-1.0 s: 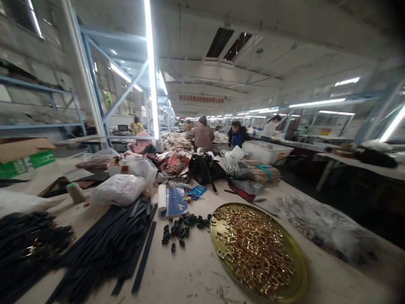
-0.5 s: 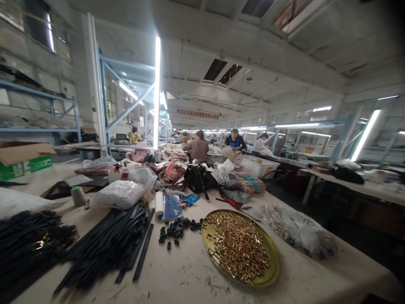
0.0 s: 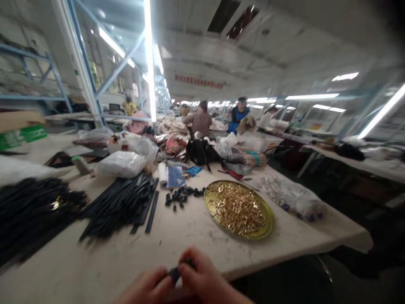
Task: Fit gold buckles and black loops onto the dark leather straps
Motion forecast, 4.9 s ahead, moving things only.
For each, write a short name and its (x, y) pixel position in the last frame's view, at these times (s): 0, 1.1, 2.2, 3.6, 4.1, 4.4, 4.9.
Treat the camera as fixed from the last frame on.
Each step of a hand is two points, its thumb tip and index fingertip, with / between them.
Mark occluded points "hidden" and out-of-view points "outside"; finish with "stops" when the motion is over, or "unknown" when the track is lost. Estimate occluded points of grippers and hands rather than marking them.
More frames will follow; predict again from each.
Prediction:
dark leather strap with gold buckle: (177, 272) (163, 243) (156, 246) stops
dark leather strap: (153, 211) (156, 209) (151, 277) (173, 274) (181, 251) (169, 240) (174, 237)
gold buckle: hidden hidden hidden hidden hidden (211, 200) (192, 220)
small black loop: hidden hidden (181, 208) (176, 266) hidden hidden hidden
left hand: (176, 277)/(175, 288) (144, 224)/(146, 226) (159, 239)/(166, 234) (173, 273)/(175, 290) (174, 251)/(178, 244) (172, 236)/(173, 247) (177, 236)/(177, 247)
right hand: (179, 263)/(180, 265) (176, 232)/(175, 234) (181, 208)/(180, 208) (177, 265)/(178, 261) (177, 250)/(177, 251) (210, 202)/(210, 202) (192, 214)/(193, 222)

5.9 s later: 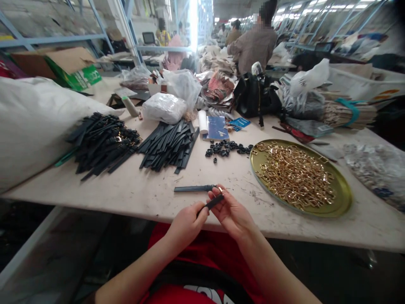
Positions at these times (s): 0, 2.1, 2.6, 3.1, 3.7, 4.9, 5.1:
dark leather strap: (210, 204) hidden hidden (210, 224) (201, 179) (212, 219) (207, 210)
gold buckle: (220, 192) hidden hidden (210, 220) hidden (212, 214) (217, 210)
small black loop: hidden hidden hidden hidden (224, 151) (221, 219) (217, 217)

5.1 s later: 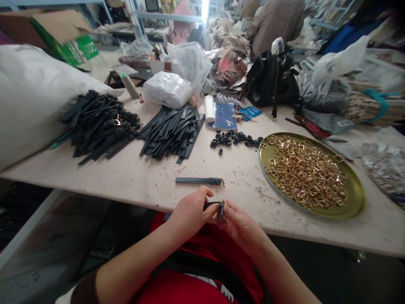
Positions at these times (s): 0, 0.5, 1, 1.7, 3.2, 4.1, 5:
dark leather strap: (211, 204) (215, 181) (220, 201) (213, 240) (220, 230) (205, 244) (206, 220)
gold buckle: (222, 205) (234, 177) (235, 200) (241, 233) (237, 234) (241, 236) (241, 229)
small black loop: hidden (220, 182) (222, 202) (221, 234) (221, 230) (220, 237) (221, 223)
small black loop: (222, 213) hidden hidden hidden hidden (234, 232) (234, 224)
left hand: (217, 204)/(211, 196) (218, 187)/(226, 181) (222, 205)/(229, 195) (223, 242)/(228, 236) (220, 232)/(217, 234) (218, 237)/(224, 231) (225, 226)/(221, 229)
right hand: (222, 208)/(218, 209) (223, 178)/(223, 177) (224, 199)/(224, 201) (228, 227)/(227, 226) (224, 231)/(223, 231) (226, 232)/(225, 230) (227, 221)/(225, 217)

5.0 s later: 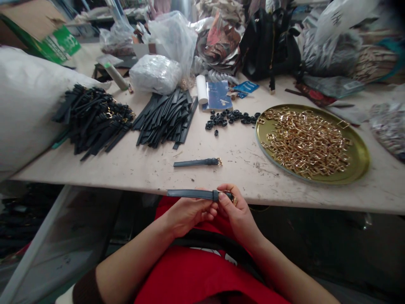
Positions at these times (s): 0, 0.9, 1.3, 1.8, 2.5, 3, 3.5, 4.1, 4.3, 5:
dark leather strap: (200, 195) (213, 198) (215, 190) (211, 191) (193, 174) (198, 167) stops
dark leather strap: hidden hidden hidden hidden (179, 123) (168, 117) (195, 200) (196, 179) (197, 182) (210, 178)
gold buckle: (234, 198) (229, 206) (230, 192) (228, 193) hidden hidden (225, 166) stops
small black loop: (228, 196) (222, 200) hidden hidden hidden hidden hidden hidden (221, 166) (221, 166)
small black loop: hidden hidden hidden hidden hidden hidden hidden (241, 123) (226, 143) (224, 177)
left hand: (219, 198)/(216, 202) (212, 203)/(210, 212) (214, 189)/(209, 199) (213, 194)/(211, 205) (186, 137)/(183, 137) (168, 113)/(162, 114) (214, 173)/(208, 151) (211, 158)/(216, 149) (211, 166)/(219, 160) (213, 180)/(211, 189)
right hand: (220, 193)/(219, 191) (216, 200)/(207, 188) (220, 186)/(213, 175) (216, 188)/(208, 177) (201, 168)/(200, 157) (212, 157)/(210, 145) (243, 127)/(242, 123) (240, 124)/(242, 125) (225, 140)/(229, 146) (227, 174)/(224, 177)

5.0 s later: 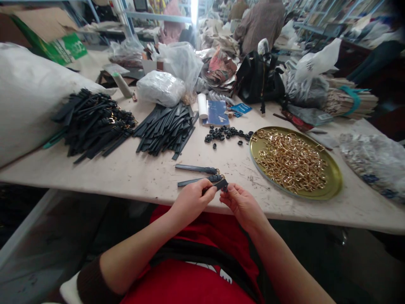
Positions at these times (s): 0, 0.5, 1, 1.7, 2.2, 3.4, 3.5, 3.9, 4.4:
dark leather strap: (212, 188) (216, 184) (220, 196) (221, 174) (220, 171) (215, 190) (215, 188) (213, 184) (215, 192)
gold buckle: hidden hidden hidden (258, 151) (237, 161) (221, 185) (215, 190) (213, 187) (214, 191)
left hand: (215, 190)/(213, 198) (216, 186)/(213, 193) (221, 201)/(223, 208) (225, 173)/(220, 183) (231, 165)/(227, 174) (213, 193)/(213, 201) (214, 191)/(215, 196) (215, 184)/(212, 191) (217, 196)/(212, 202)
right hand: (228, 185)/(224, 188) (221, 181)/(218, 186) (228, 191)/(226, 188) (262, 147)/(262, 149) (243, 162)/(241, 164) (222, 183)/(220, 181) (220, 185)/(217, 183) (219, 181)/(216, 185) (221, 193)/(220, 195)

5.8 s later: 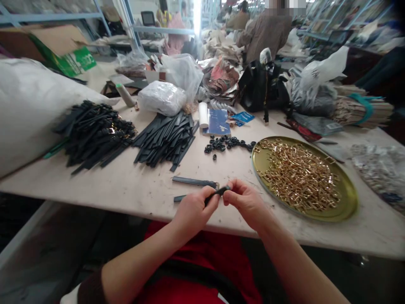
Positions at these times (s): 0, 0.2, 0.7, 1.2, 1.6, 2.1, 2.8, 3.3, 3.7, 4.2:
dark leather strap: (212, 196) (213, 217) (212, 230) (210, 213) (208, 209) (214, 235) (216, 243) (210, 237) (212, 236) (213, 245)
gold buckle: hidden hidden (212, 227) (209, 210) (216, 209) (238, 224) (232, 244) (227, 229) (227, 236) (226, 244)
small black loop: hidden hidden hidden hidden hidden (225, 237) (218, 236) (214, 236) (213, 238) (215, 246)
small black loop: (226, 189) (226, 213) (224, 226) (216, 216) (216, 214) hidden hidden hidden hidden hidden
left hand: (218, 196)/(218, 203) (218, 218)/(219, 226) (215, 235)/(223, 226) (212, 215)/(216, 205) (214, 212)/(209, 206) (222, 246)/(219, 241) (215, 254)/(211, 264) (213, 246)/(214, 249) (212, 239)/(217, 237) (213, 250)/(218, 238)
right hand: (222, 194)/(227, 192) (225, 216)/(231, 213) (226, 225)/(223, 221) (219, 210)/(213, 210) (216, 212)/(216, 213) (225, 221)/(230, 226) (217, 246)/(219, 237) (217, 230)/(218, 229) (216, 235)/(215, 235) (218, 249)/(218, 250)

